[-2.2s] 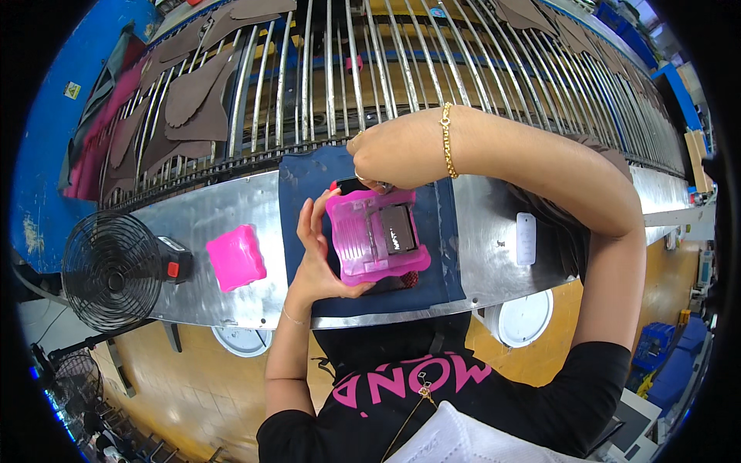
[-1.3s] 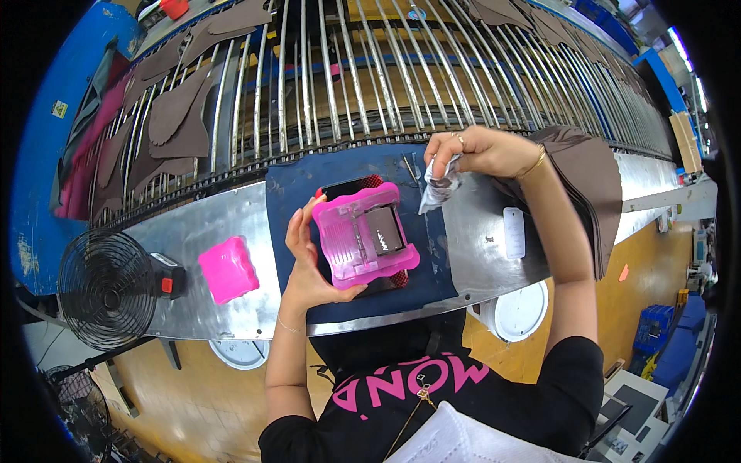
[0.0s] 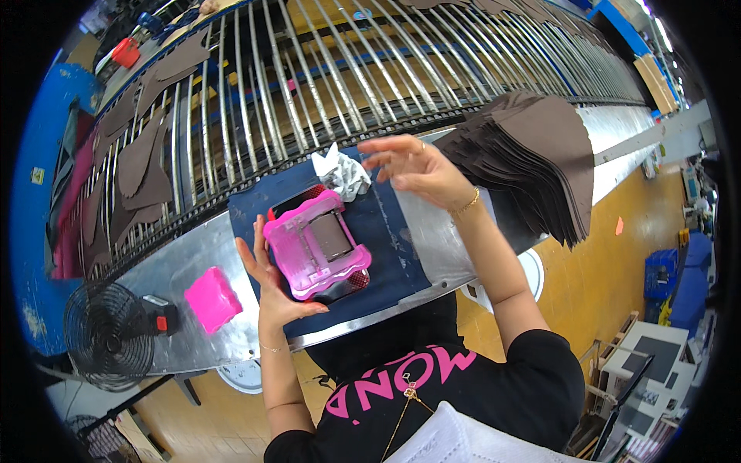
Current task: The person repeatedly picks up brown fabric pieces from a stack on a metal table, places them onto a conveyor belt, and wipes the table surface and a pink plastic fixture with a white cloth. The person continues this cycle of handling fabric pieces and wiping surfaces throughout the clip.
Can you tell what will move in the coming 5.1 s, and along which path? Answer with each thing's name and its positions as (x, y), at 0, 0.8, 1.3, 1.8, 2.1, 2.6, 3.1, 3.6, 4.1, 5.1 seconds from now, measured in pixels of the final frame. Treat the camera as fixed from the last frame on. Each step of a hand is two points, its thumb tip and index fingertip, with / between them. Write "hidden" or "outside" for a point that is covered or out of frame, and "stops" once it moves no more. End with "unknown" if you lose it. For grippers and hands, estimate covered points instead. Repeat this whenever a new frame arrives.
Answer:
crumpled white cloth: (342, 174) (352, 178) (355, 182) (356, 186) (341, 174) stops
right hand: (396, 187)/(370, 144) (333, 168)/(327, 171) (328, 172)/(326, 172) (331, 179)/(328, 177) (352, 173)/(335, 164) (474, 229)/(487, 233) (462, 224)/(477, 226) stops

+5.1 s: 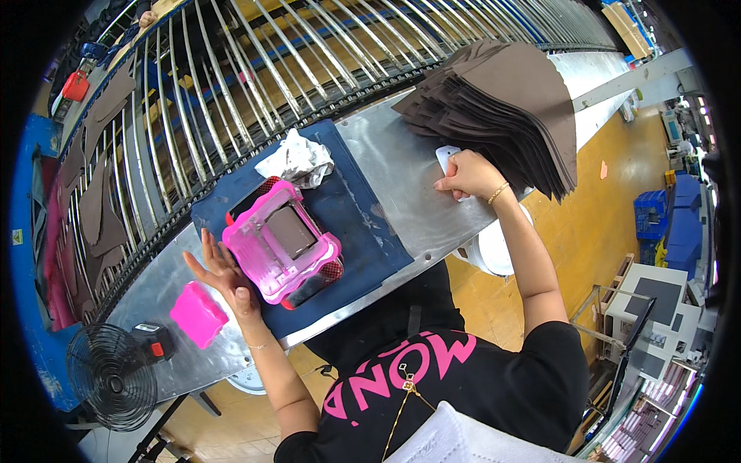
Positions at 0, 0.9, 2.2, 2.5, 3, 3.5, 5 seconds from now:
brown scalloped fabric piece: (528, 87) (528, 87) (528, 87) (528, 87) (528, 87) (532, 90) (186, 175)
right hand: (437, 188)/(453, 187) (431, 184)/(449, 185) (455, 199)/(442, 179) (446, 205)/(437, 187) (581, 143)/(586, 147) (570, 140)/(583, 143) (324, 197)/(326, 187)

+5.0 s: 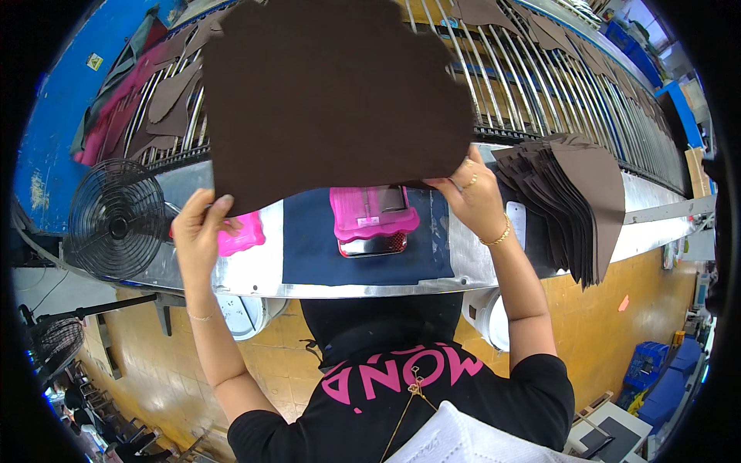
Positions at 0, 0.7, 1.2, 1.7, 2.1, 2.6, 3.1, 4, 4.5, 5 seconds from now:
brown scalloped fabric piece: (336, 98) (559, 106) (326, 63) stops
brown scalloped fabric piece: (593, 185) (593, 185) (593, 185) (593, 185) (594, 188) (620, 190) (404, 56) (431, 142) (559, 103) (417, 25)
left hand: (228, 198)/(229, 201) (409, 152)/(395, 142) (276, 92)/(270, 93) (278, 96)/(261, 80) (276, 123)/(259, 101) (288, 119)/(272, 92) (276, 103)/(283, 84) (296, 180)/(295, 175) (465, 139)/(446, 114) outside
right hand: (428, 181)/(434, 174) (586, 182)/(588, 170) (390, 78)/(397, 75) (585, 147)/(592, 139) (603, 240)/(612, 259) (637, 240)/(639, 240) (537, 115)/(525, 98) (467, 204)/(470, 196) (613, 196)/(613, 185) (617, 171)/(622, 158)

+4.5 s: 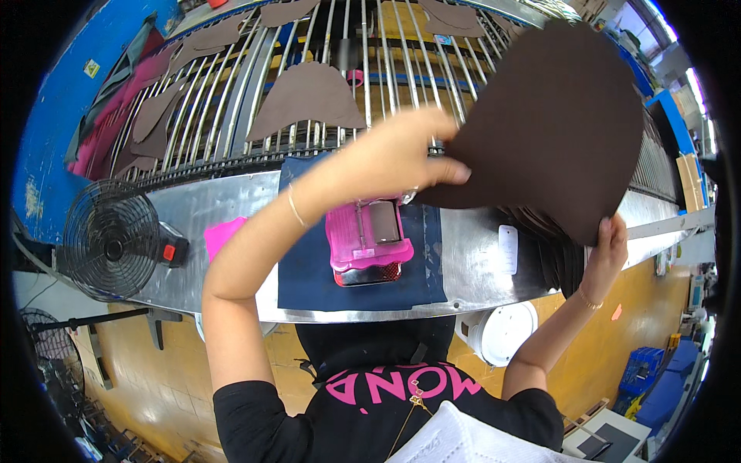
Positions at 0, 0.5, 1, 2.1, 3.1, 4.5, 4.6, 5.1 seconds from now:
brown scalloped fabric piece: (550, 127) (411, 47) (333, 76) hidden (318, 98) stops
brown scalloped fabric piece: (586, 202) (586, 202) (584, 203) (470, 94) (435, 172) (284, 58) (286, 72) (291, 73)
left hand: (459, 172)/(440, 146) (356, 18)/(356, 14) (294, 87)/(291, 85) (321, 83)/(329, 70) (302, 212)/(302, 208) (273, 90)/(263, 87) (276, 97)/(266, 95) (281, 96)/(251, 92)
right hand: (602, 216)/(603, 205) (607, 191)/(612, 177) (597, 266)/(604, 269) (564, 169)/(567, 146) (468, 226)/(470, 218) (606, 248)/(613, 242) (600, 261)/(609, 260) (595, 255)/(599, 267)

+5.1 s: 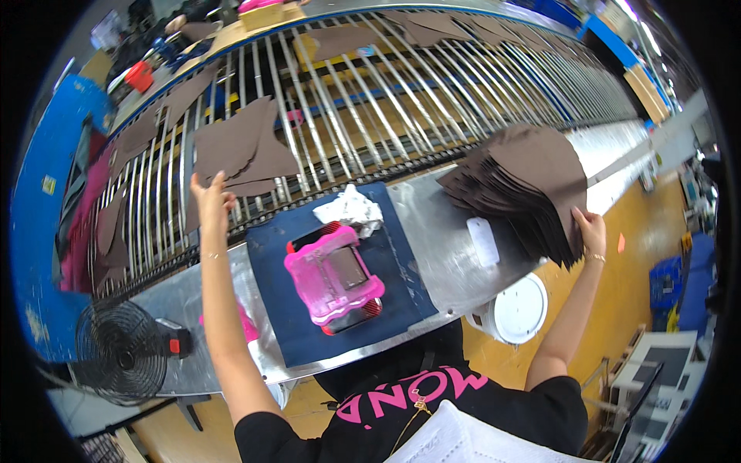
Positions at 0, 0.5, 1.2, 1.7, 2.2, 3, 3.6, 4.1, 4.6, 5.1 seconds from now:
brown scalloped fabric piece: (544, 164) (559, 168) (268, 164) (229, 198) (425, 200) (424, 131) (187, 145) (188, 183) (174, 196) (174, 196)
brown scalloped fabric piece: hidden hidden (539, 191) (539, 191) (539, 191) (539, 191) (539, 191) (550, 166) (556, 165) (364, 134)
left hand: (223, 170)/(197, 174) (229, 175)/(211, 157) (174, 273)/(174, 252) (174, 319)/(176, 316) (295, 267)/(293, 263) (377, 123)/(354, 77) (206, 177)/(202, 177) (192, 192)/(204, 187) (221, 191)/(231, 183) (243, 211)/(243, 188)
right hand: (575, 209)/(583, 217) (587, 198)/(596, 188) (384, 229)/(375, 190) (338, 256)/(335, 237) (455, 232)/(459, 231) (530, 73)/(512, 59) (510, 99)/(505, 77) (581, 212)/(592, 216) (599, 202)/(605, 198) (489, 168)/(492, 148)

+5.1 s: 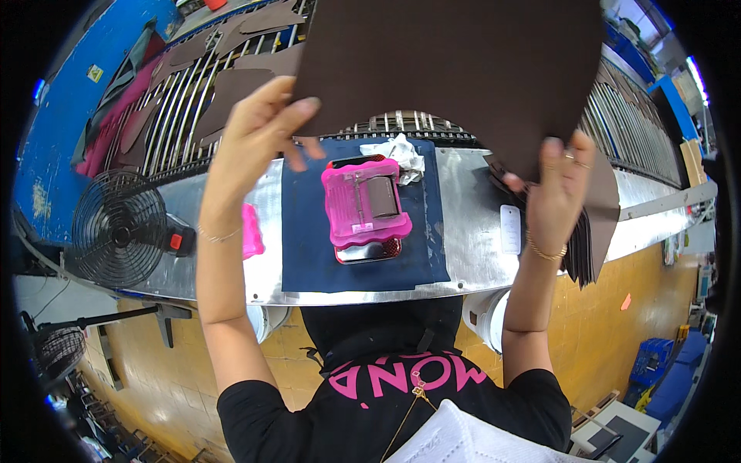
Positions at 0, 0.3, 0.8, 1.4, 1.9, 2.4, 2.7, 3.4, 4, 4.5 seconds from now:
brown scalloped fabric piece: (452, 64) (310, 79) (375, 125) (510, 83) (407, 74) (402, 82) (402, 82) (402, 82) (402, 82) hidden
brown scalloped fabric piece: (602, 191) (602, 191) (602, 191) (602, 191) (602, 191) (602, 191) (588, 177) (594, 179) (647, 122) (343, 78)
left hand: (311, 102)/(316, 86) (176, 157)/(180, 148) (259, 189)/(261, 189) (398, 143)/(384, 135) (355, 107)/(346, 103) (320, 112)/(315, 108) (309, 122)/(306, 118) (309, 137)/(308, 127) (328, 114)/(326, 90) (197, 141)/(197, 138)
right hand: (548, 142)/(553, 129) (394, 168)/(399, 154) (443, 191)/(448, 190) (574, 162)/(576, 152) (458, 89)/(460, 90) (601, 201)/(611, 203) (601, 243)/(608, 258) (596, 246)/(603, 262) (641, 201)/(639, 194) (409, 167)/(414, 144)

